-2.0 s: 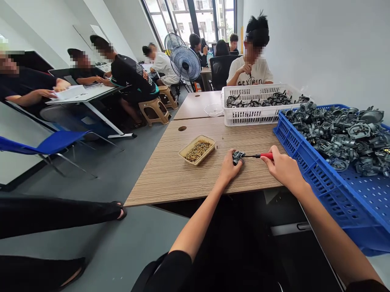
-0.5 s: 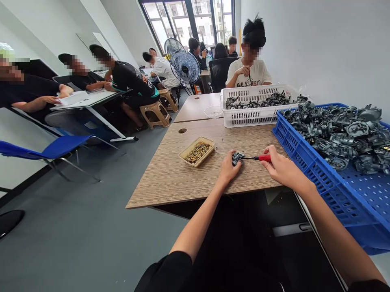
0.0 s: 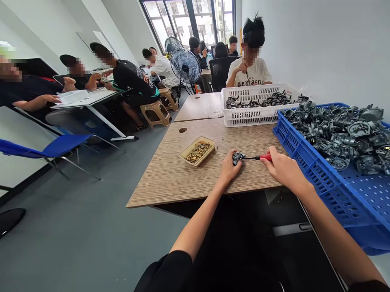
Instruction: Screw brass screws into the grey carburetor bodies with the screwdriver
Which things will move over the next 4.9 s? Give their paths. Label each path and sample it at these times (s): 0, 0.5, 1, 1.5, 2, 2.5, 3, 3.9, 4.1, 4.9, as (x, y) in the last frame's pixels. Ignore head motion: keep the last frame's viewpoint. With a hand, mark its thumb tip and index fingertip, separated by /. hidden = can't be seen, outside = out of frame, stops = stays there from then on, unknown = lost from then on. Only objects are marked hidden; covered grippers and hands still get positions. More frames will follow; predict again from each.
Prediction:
red-handled screwdriver: (260, 157) (259, 157) (259, 157) (259, 157) (265, 151) (258, 153) (254, 155) stops
grey carburetor body: (238, 157) (238, 158) (237, 158) (238, 157) (239, 157) (237, 155) (236, 158) outside hidden hidden
left hand: (239, 160)/(238, 152) (239, 160)/(238, 152) (239, 160)/(238, 152) (240, 160)/(238, 152) (241, 160)/(239, 151) (238, 156)/(234, 147) (220, 152)/(224, 150) (223, 153)/(226, 152) stops
right hand: (263, 159)/(267, 158) (262, 158)/(270, 157) (262, 158)/(268, 156) (262, 158)/(267, 156) (269, 151)/(273, 150) (262, 156)/(266, 153) (230, 166)/(233, 151) unknown

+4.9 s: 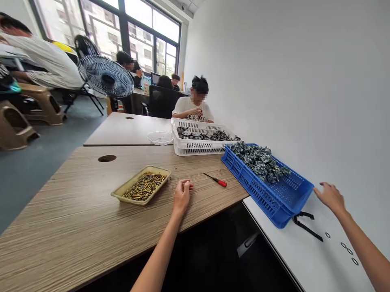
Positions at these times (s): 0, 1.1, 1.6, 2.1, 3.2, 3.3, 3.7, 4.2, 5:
grey carburetor body: hidden (257, 169) (227, 164) (189, 180) (187, 186) (190, 188) (190, 188) (190, 186) (191, 193)
left hand: (188, 181)/(190, 181) (190, 181)/(191, 183) (188, 182)/(189, 183) (184, 183)/(183, 180) (192, 190)/(184, 184) (194, 192)/(186, 185) (195, 192)/(184, 184) (198, 190)/(193, 179) (200, 198)/(195, 185)
right hand: (306, 182)/(309, 180) (255, 172)/(257, 168) (224, 169)/(226, 158) (191, 179)/(191, 176) (211, 184)/(212, 180) (217, 184)/(218, 179) (219, 185)/(221, 180) stops

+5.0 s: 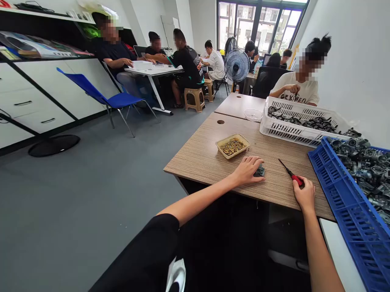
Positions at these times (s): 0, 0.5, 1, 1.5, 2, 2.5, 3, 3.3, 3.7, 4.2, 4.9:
left hand: (265, 180)/(265, 166) (222, 143)/(225, 144) (224, 148)/(225, 148) (223, 145)/(227, 145) (229, 143)/(233, 145) (236, 171)/(240, 172) (240, 171)/(241, 173) (240, 170)/(242, 173) (249, 166)/(251, 166) (256, 173)/(259, 174) (259, 172)/(259, 172)

